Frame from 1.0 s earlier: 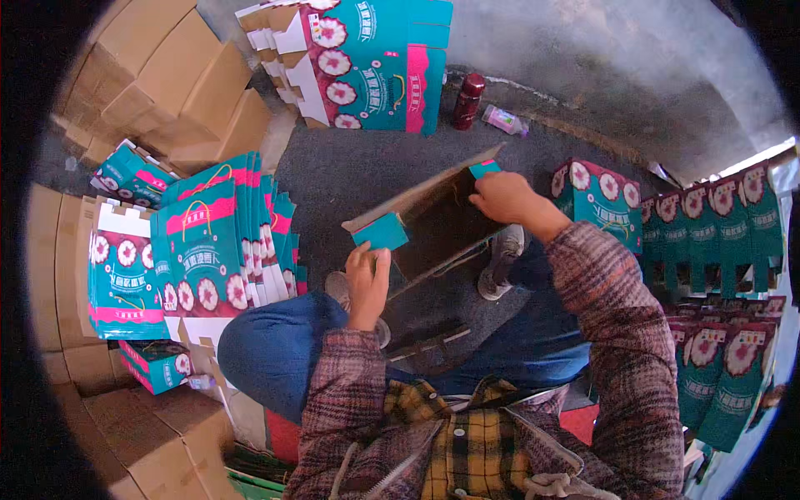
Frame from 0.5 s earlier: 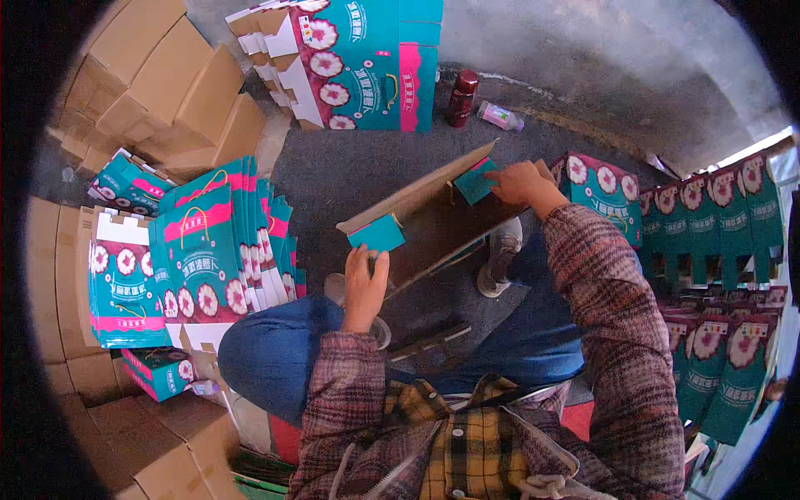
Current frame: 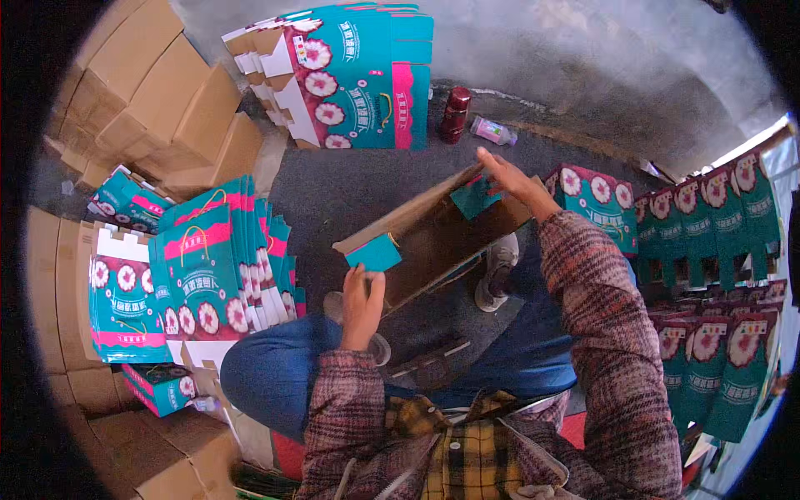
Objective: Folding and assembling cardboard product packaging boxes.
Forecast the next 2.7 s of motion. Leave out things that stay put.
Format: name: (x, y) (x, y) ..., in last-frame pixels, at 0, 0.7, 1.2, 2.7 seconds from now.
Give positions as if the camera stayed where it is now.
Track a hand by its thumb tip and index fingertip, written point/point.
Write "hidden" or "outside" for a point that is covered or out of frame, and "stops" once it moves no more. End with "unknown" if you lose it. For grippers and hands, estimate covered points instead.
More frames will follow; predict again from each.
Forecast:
teal and pink cardboard box: (431, 237) (437, 245) (424, 244) (609, 209)
left hand: (381, 272)/(373, 268) (386, 276)/(359, 254) (388, 284)/(359, 259) (580, 250)/(578, 216)
right hand: (481, 148)/(486, 152) (483, 210)/(474, 172) (479, 231)/(479, 217) (645, 265)/(655, 252)

